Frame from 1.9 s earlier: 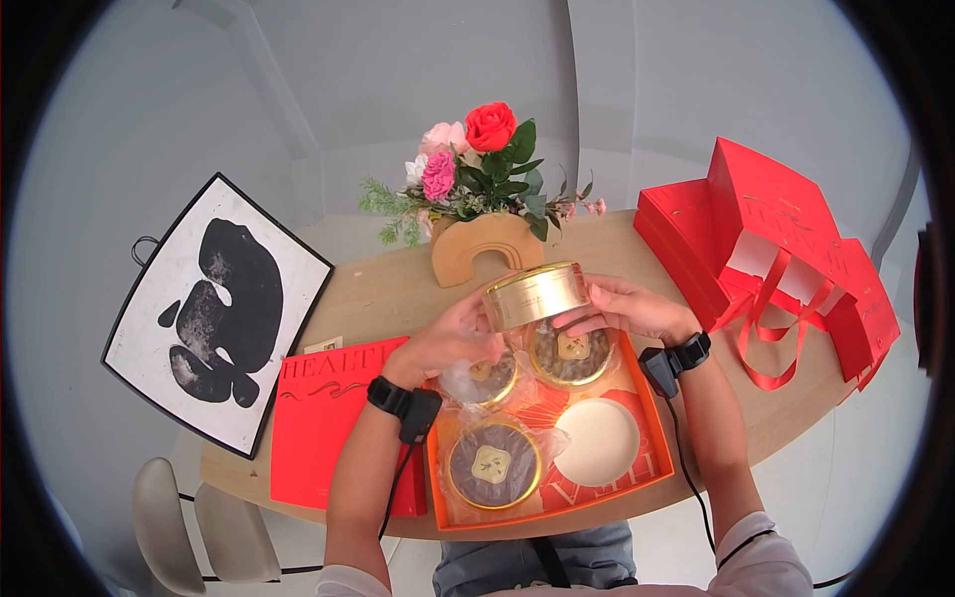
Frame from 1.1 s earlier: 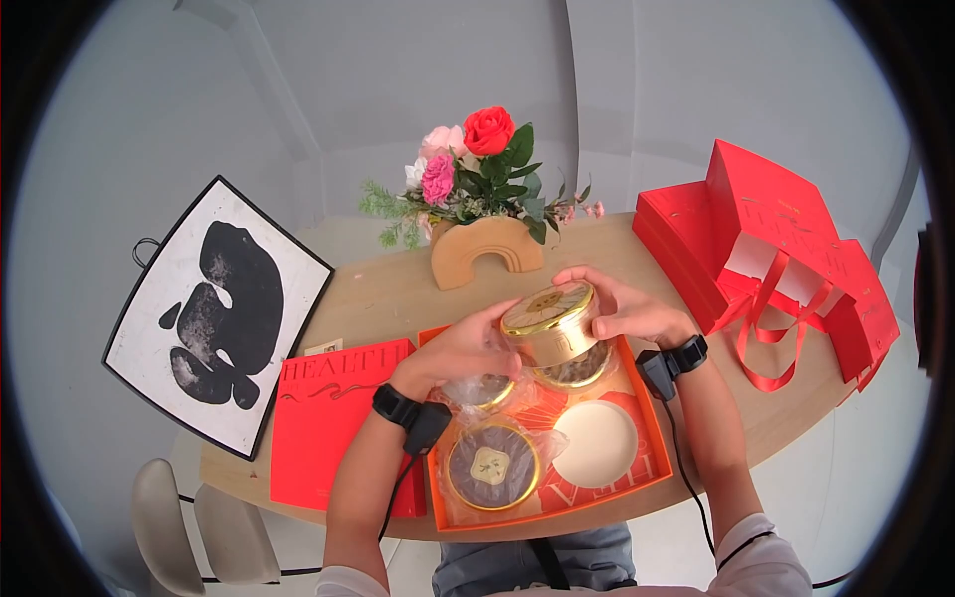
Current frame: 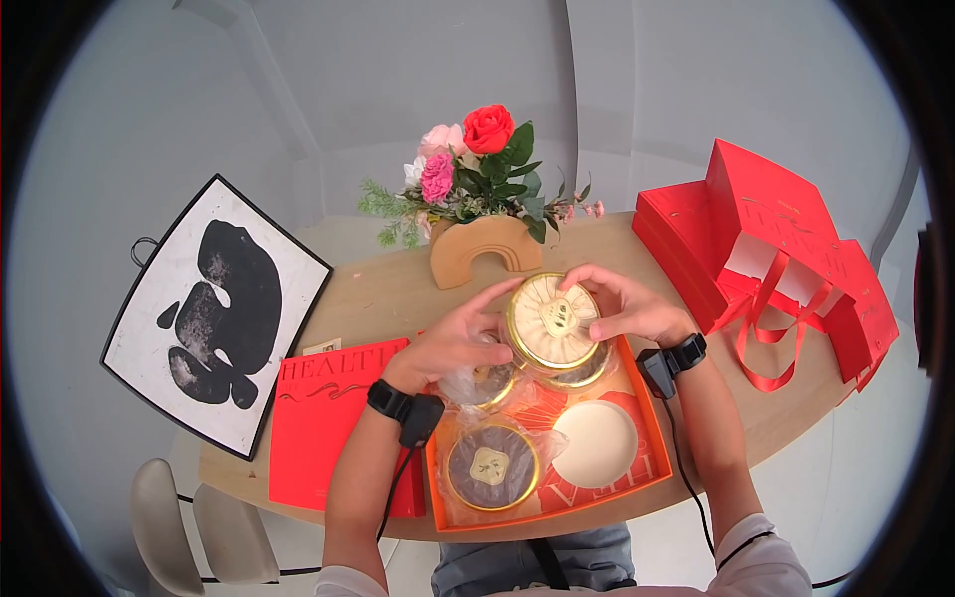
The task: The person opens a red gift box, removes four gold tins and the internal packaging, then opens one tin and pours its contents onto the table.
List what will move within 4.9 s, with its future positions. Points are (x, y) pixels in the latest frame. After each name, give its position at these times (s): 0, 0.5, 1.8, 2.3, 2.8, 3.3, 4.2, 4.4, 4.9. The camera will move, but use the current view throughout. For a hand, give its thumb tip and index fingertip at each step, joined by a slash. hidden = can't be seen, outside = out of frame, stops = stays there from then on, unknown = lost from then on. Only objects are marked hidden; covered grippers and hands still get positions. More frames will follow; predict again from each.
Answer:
gold tin of pale slices: (554, 322) (561, 330) (559, 333) (560, 333) (537, 338) (618, 340) (665, 432) stops
plastic-wrapped gold tin: (577, 370) (577, 370) (577, 370) (577, 370) (577, 370) (577, 370) (577, 370) (535, 382) (545, 373)
crumpled clear plastic wrapper: (457, 385) (460, 385) (460, 383) (461, 383) (464, 372) stops
left hand: (516, 355)/(517, 278) (522, 366)/(529, 291) (520, 326)/(530, 305) (521, 329)/(532, 307) (505, 312)/(523, 307) (487, 297)/(523, 311) (497, 305)/(526, 314) stops

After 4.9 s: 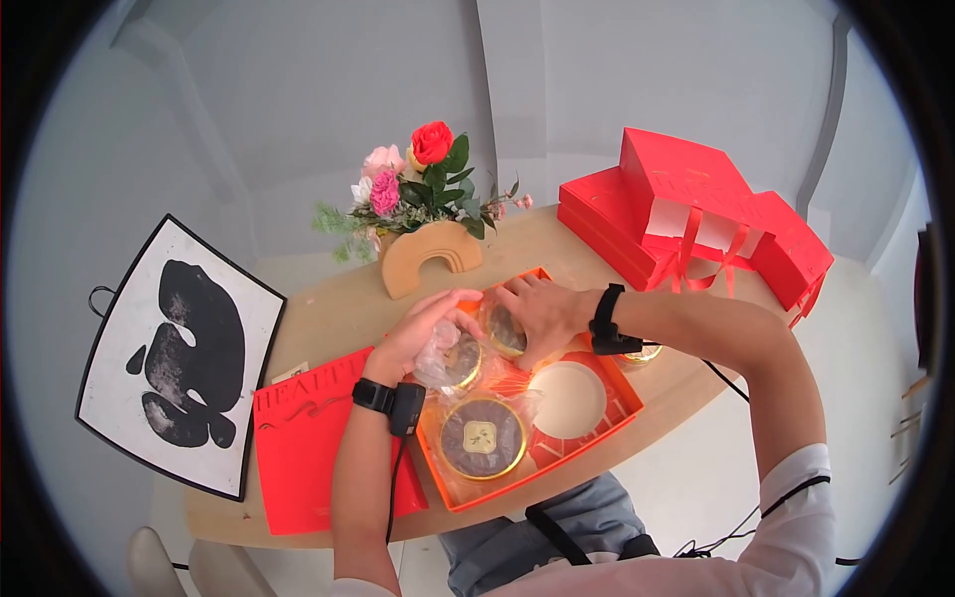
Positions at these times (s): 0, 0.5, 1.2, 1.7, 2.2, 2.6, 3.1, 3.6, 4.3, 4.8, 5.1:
plastic-wrapped gold tin: (513, 327) (534, 271) (640, 313) (644, 322) stops
plastic-wrapped gold tin: (454, 360) (454, 360) (454, 360) (438, 357) (432, 353) (530, 259) (646, 295) (655, 298) stops
crumpled clear plastic wrapper: (437, 355) (437, 353) (416, 333) (390, 318) (382, 312) (384, 310) (385, 313) (387, 311) (387, 316) (418, 337) (437, 364)
left hand: (455, 292)/(480, 296) (451, 291)/(476, 297) (416, 276)/(453, 283) (373, 274)/(404, 268) (357, 277)/(382, 267) (356, 279)/(384, 270) (360, 276)/(389, 269) (364, 275)/(391, 269) (367, 276)/(391, 269) (416, 288)/(431, 297) (468, 332)/(464, 346)
right hand: (526, 362)/(492, 297) (539, 322)/(521, 252) (627, 335)/(616, 267) (429, 400)/(444, 339) (425, 384)/(442, 320) (529, 306)/(545, 244) (643, 334)/(653, 271) (534, 445)/(474, 441) (533, 450)/(457, 449) stops

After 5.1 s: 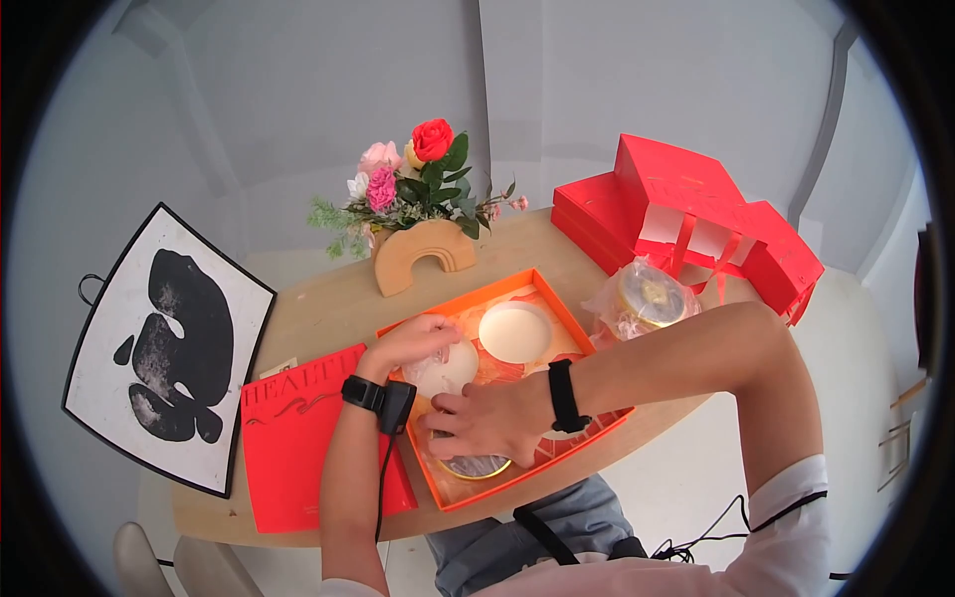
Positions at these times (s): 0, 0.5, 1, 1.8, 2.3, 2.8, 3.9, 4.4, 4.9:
plastic-wrapped gold tin: (473, 443) (498, 398) (659, 265) (666, 273) stops
crumpled clear plastic wrapper: (428, 363) (429, 371) (426, 368) (426, 357) (420, 342) (383, 390) (365, 406) (369, 411) hidden
orange insert with four holes: (500, 372) (500, 372) (500, 372) (500, 372) (497, 382) (497, 381) (421, 245) (439, 274) (431, 280)
left hand: (461, 331)/(456, 345) (459, 329)/(458, 342) (460, 333)/(455, 346) (453, 319)/(456, 328) (442, 299)/(452, 306) (405, 340)/(415, 347) (331, 342)/(353, 331) (340, 352)/(367, 368) (338, 357)/(360, 352)
right hand: (525, 452)/(443, 453) (542, 426)/(482, 393) (684, 307)/(658, 243) (626, 328)/(620, 282) (551, 372)/(538, 356) (541, 368)/(534, 354) (600, 372)/(607, 330) (594, 409)/(592, 355) (563, 322)/(546, 297)

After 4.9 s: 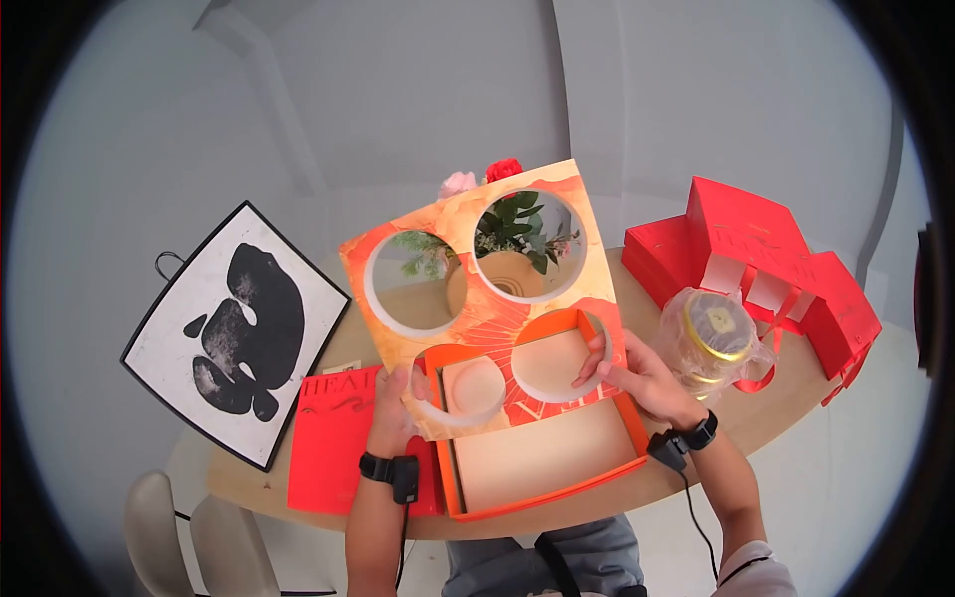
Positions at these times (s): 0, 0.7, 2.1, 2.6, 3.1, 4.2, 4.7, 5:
orange insert with four holes: (489, 310) (488, 306) (478, 311) (509, 323) (506, 320) (503, 327) stops
left hand: (395, 367)/(417, 366) (379, 380)/(411, 355) (374, 380)/(407, 358) (400, 390)/(429, 362) (396, 385)/(419, 359) (393, 383)/(418, 368) stops
right hand: (604, 365)/(593, 339) (615, 350)/(586, 326) (609, 372)/(580, 350) (621, 355)/(589, 332) (622, 347)/(584, 329) stops

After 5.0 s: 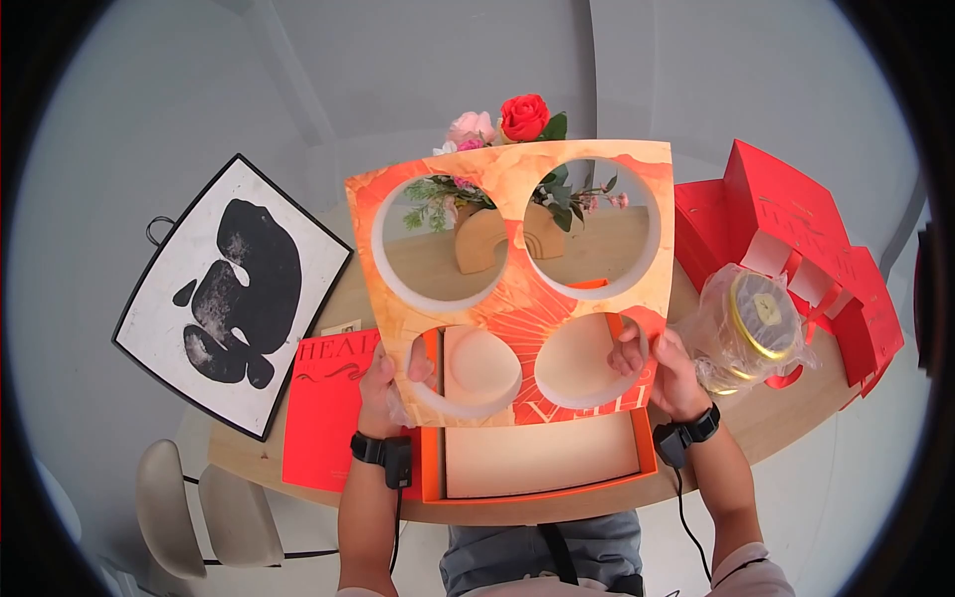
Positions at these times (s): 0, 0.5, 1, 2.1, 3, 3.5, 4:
crumpled clear plastic wrapper: (397, 406) (398, 406) (402, 406) (303, 408) (314, 428) (401, 402) (405, 402)
orange insert with four holes: (518, 297) (521, 301) (527, 299) (524, 307) (513, 327) (529, 299) (527, 316)
left hand: (381, 360)/(415, 338) (383, 361)/(417, 324) (387, 359)/(418, 339) (318, 351)/(303, 346) (335, 385)/(297, 381) (366, 326)/(435, 321) (382, 332)/(441, 322)
right hand: (666, 336)/(622, 339) (664, 327)/(638, 352) (673, 324)/(635, 333) (664, 338)/(631, 335) (672, 330)/(633, 339) (676, 317)/(638, 331) (675, 312)/(614, 342)

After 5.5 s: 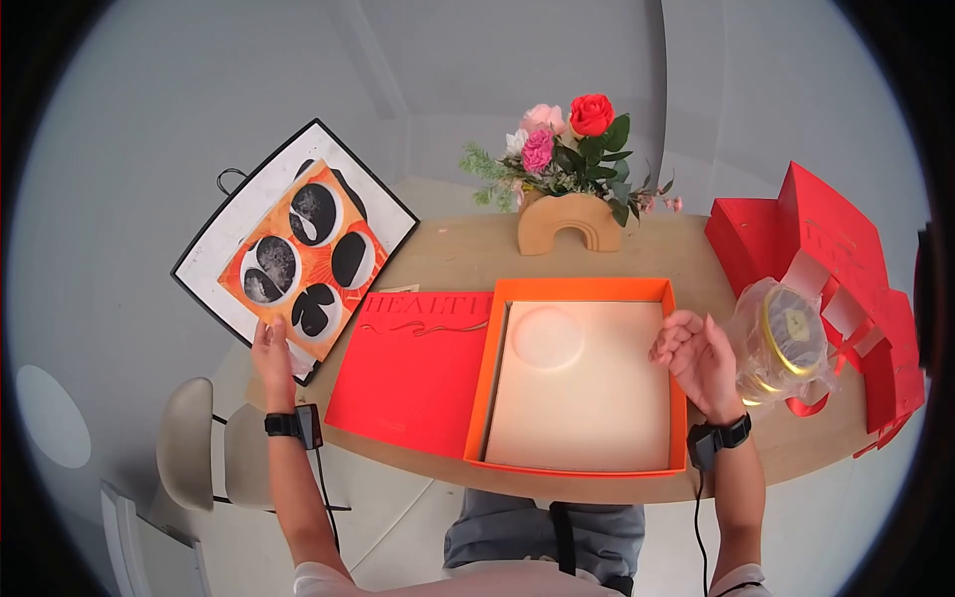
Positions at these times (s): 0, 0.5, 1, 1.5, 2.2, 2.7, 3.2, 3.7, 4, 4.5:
crumpled clear plastic wrapper: hidden hidden (465, 307) hidden hidden hidden hidden hidden hidden (557, 293)
orange insert with four holes: (309, 264) (326, 275) stops
white foam disc: (548, 337) (548, 337) (548, 337) (559, 336) (584, 323) (621, 316) (605, 296) (593, 298) (591, 294) (616, 267)
left hand: (277, 318)/(279, 317) (284, 334)/(259, 332) (463, 309)/(478, 293) (548, 364)/(545, 312) (573, 330)/(570, 303) (612, 313)/(619, 296) (596, 279)/(607, 278) (587, 280)/(597, 286) (579, 279)/(589, 291) (578, 242)/(607, 288)
right hand: (710, 311)/(668, 324) (708, 313)/(670, 329) (711, 314)/(670, 332) (714, 312)/(671, 333) (713, 316)/(671, 333) (660, 344)/(652, 308) (630, 309)/(631, 258) (621, 317)/(617, 269) (617, 319)/(615, 265) (640, 282)/(633, 281)

